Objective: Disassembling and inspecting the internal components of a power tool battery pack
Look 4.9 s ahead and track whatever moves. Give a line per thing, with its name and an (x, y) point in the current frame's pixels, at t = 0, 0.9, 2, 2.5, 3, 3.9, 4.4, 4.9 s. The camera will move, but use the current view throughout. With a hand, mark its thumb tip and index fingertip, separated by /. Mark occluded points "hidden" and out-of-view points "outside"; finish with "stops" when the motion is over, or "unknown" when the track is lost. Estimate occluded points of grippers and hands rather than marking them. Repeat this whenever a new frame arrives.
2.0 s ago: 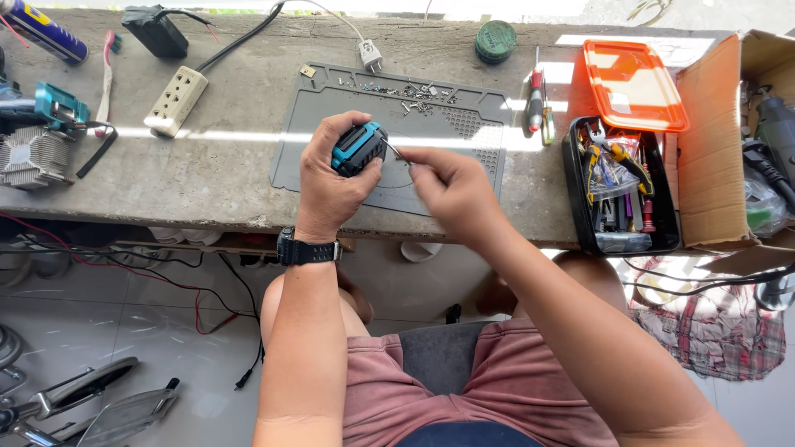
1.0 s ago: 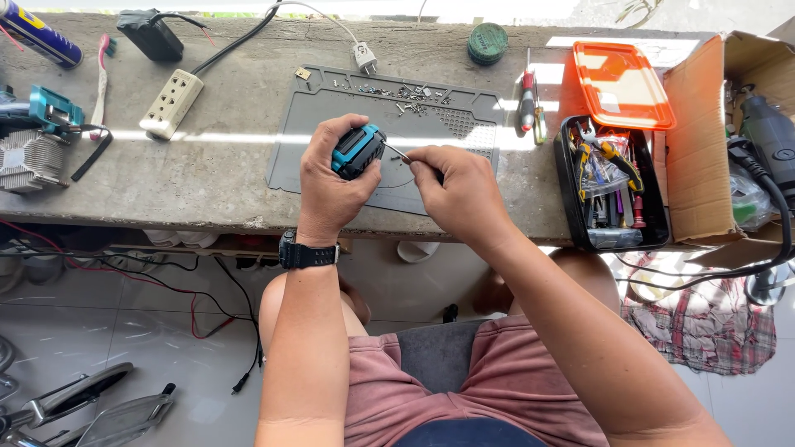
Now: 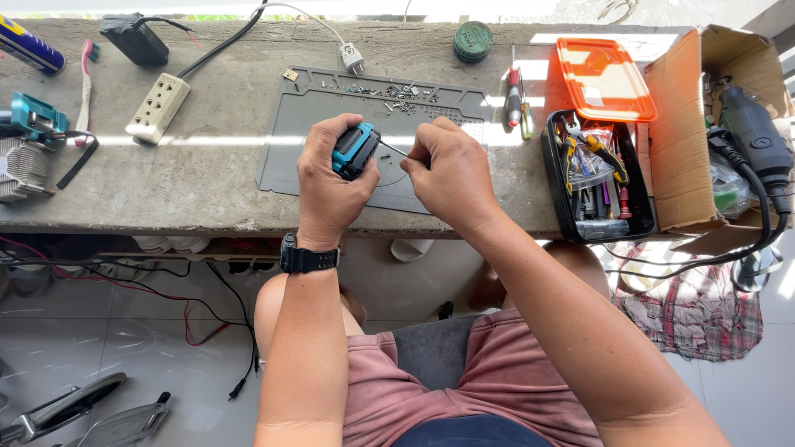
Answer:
black battery pack body with circuit board: (360, 153) (363, 153) (344, 148) (338, 145) (333, 147) (333, 147) (323, 144) (349, 144)
teal battery pack cover: (347, 147) (349, 149) (330, 142) (322, 139) (302, 130) (298, 129) (279, 128) (320, 132)
black-handled screwdriver: (407, 155) (419, 151) (413, 155) (433, 156) (524, 143) hidden hidden (491, 167)
left hand: (371, 161)/(359, 117) (372, 161)/(357, 115) (356, 154)/(333, 110) (352, 152)/(325, 113) (340, 138)/(307, 104) (339, 136)/(305, 102) (319, 131)/(292, 102) (364, 139)/(323, 103)
right hand: (405, 160)/(414, 161) (392, 139)/(392, 141) (390, 151)/(392, 148) (391, 143)/(394, 147) (494, 90)/(493, 97) (450, 136)/(444, 137) (439, 161)/(432, 136) (439, 152)/(443, 137)

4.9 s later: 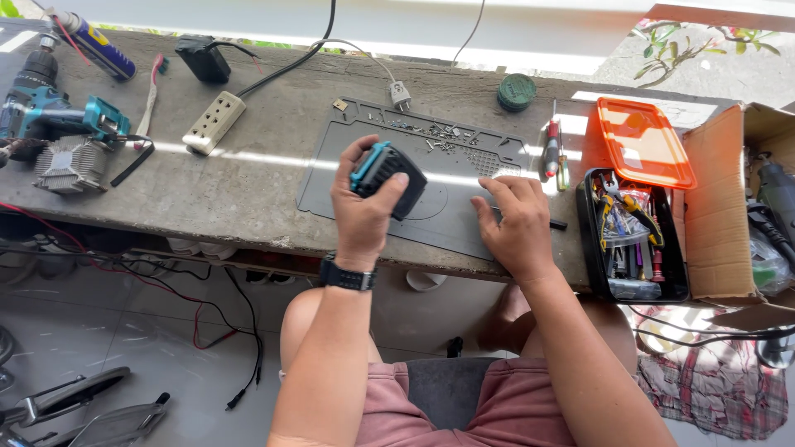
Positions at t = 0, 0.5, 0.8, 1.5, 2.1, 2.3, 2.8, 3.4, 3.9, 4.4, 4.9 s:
black battery pack body with circuit board: (394, 180) (440, 185) (352, 171) (323, 174) (390, 178) (401, 170) (411, 174) (417, 181) (424, 179) stops
teal battery pack cover: (368, 166) (427, 178) (318, 160) (286, 163) (333, 175) (349, 179) (389, 189) (391, 193) (389, 197) (398, 197) (400, 199)
left hand: (409, 177)/(375, 140) (455, 190)/(434, 150) (358, 156)/(318, 136) (322, 158)/(289, 140) (381, 163)/(371, 141) (386, 174)/(375, 135) (402, 160)/(394, 159) (421, 176)/(381, 157) (439, 213)/(394, 139) (418, 180)/(394, 159) (428, 177)/(387, 166)
right hand: (476, 195)/(482, 181) (507, 209)/(499, 205) (459, 182)/(455, 177) (360, 118)/(365, 114) (476, 175)/(472, 170) (432, 218)/(439, 194) (442, 205)/(447, 193) (451, 207)/(446, 203) (461, 210)/(457, 202) stops

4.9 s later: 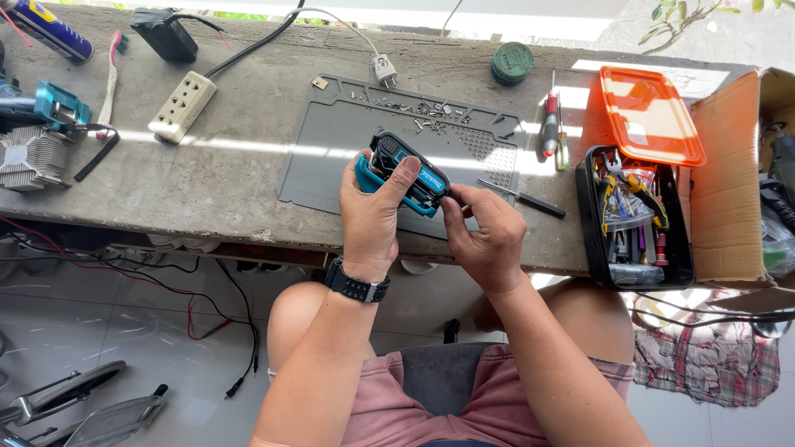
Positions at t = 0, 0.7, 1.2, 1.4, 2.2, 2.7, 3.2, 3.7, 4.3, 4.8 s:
black battery pack body with circuit board: (411, 168) (395, 159) (405, 170) (408, 169) (412, 170) (413, 173) (412, 175) (416, 174) stops
black-handled screwdriver: (522, 199) (519, 193) (486, 209) (481, 214) (478, 208) (482, 202) (485, 206) stops
left hand: (413, 161)/(371, 150) (373, 158)/(393, 123) (387, 166)/(388, 122) (391, 167)/(387, 122) (408, 167)/(395, 141) (414, 166)/(400, 142) (415, 165)/(399, 142) (420, 167)/(398, 139) stops
right hand: (446, 195)/(448, 188) (519, 202)/(525, 187) (483, 204)/(475, 203) (477, 211)/(469, 209) (469, 198)/(477, 211) (472, 206)/(467, 195) (474, 210)/(466, 191) (484, 202)/(483, 196) (464, 205)/(463, 186) (480, 201)/(475, 194)

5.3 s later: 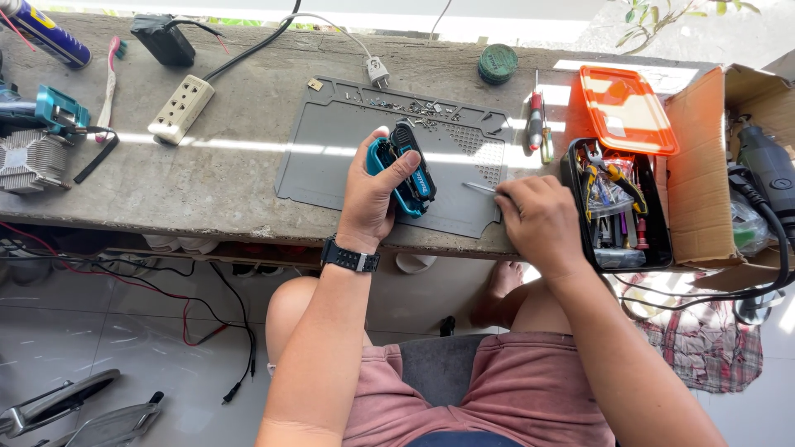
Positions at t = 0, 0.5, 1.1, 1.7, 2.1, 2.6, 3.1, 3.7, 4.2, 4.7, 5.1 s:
black battery pack body with circuit board: (414, 164) (425, 163) (447, 158) (457, 159) (462, 158) (464, 161) (457, 168) (454, 162) (453, 162) (453, 157) (451, 156)
teal battery pack cover: (391, 179) (398, 181) (401, 185) (399, 190) (398, 191) (336, 161) (251, 153) (253, 157) (253, 157) (266, 151) (266, 151)
black-handled screwdriver: (503, 194) (532, 179) stops
left hand: (416, 155)/(389, 132) (411, 155)/(393, 137) (399, 146)/(402, 136) (392, 150)/(410, 134) (382, 144)/(413, 134) (292, 132)/(322, 123) (226, 160)/(192, 144) (252, 165)/(198, 149) (252, 159)/(197, 148) (399, 168)/(370, 131) (467, 201)/(419, 148)
right hand: (499, 195)/(499, 190) (436, 173)/(429, 143) (469, 157)/(448, 141) (487, 161)/(464, 145) (493, 160)/(469, 145) (493, 157)/(467, 148) (486, 156)/(451, 162) (480, 164)/(461, 148) (480, 171)/(460, 148) stops

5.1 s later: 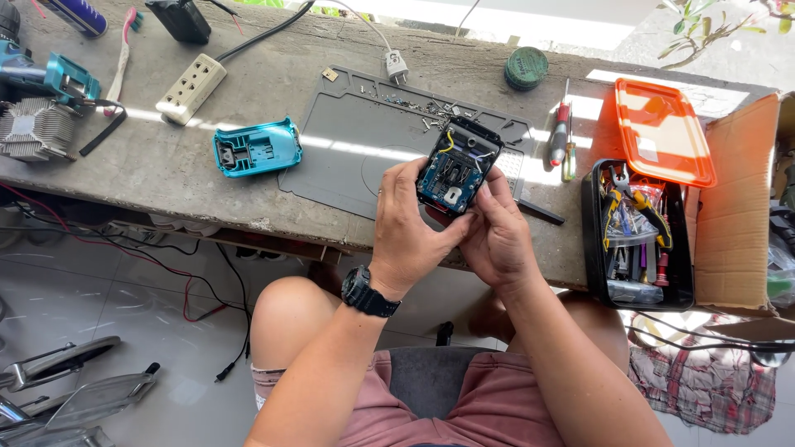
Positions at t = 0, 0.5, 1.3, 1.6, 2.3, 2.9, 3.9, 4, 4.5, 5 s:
black battery pack body with circuit board: (458, 166) (450, 164) (439, 169) (438, 170) (431, 170) (432, 171) (430, 169) (427, 172) (403, 188) (401, 187)
left hand: (470, 216)/(425, 157) (444, 211)/(418, 147) (427, 214)/(413, 147) (425, 213)/(412, 147) (416, 211)/(394, 128) (423, 212)/(400, 125) (403, 204)/(397, 134) (405, 213)/(397, 141) (381, 226)/(372, 171) (380, 224)/(377, 162)
right hand: (485, 186)/(476, 159) (487, 185)/(473, 162) (473, 192)/(472, 163) (470, 192)/(473, 162) (461, 196)/(469, 162) (455, 198)/(457, 164) (456, 199)/(464, 164) (453, 199)/(460, 165) (439, 207)/(444, 180) (442, 209)/(443, 180)

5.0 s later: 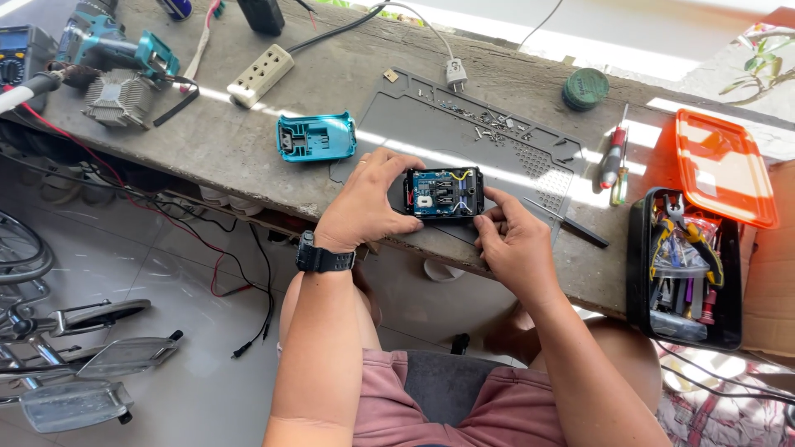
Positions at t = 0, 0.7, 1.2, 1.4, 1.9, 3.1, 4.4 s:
black battery pack body with circuit board: (443, 192) (444, 194) (447, 195) (448, 193) (454, 191) (466, 192) (484, 190)
left hand: (419, 226)/(423, 165) (419, 228)/(425, 168) (419, 225)/(430, 169) (419, 225)/(430, 169) (425, 217)/(437, 167) (431, 220)/(447, 166) (471, 233)/(467, 150)
right hand: (481, 219)/(485, 191) (489, 215)/(482, 195) (488, 217)/(485, 196) (491, 217)/(487, 196) (491, 215)/(493, 201) (498, 206)/(502, 186) (517, 200)/(516, 176)

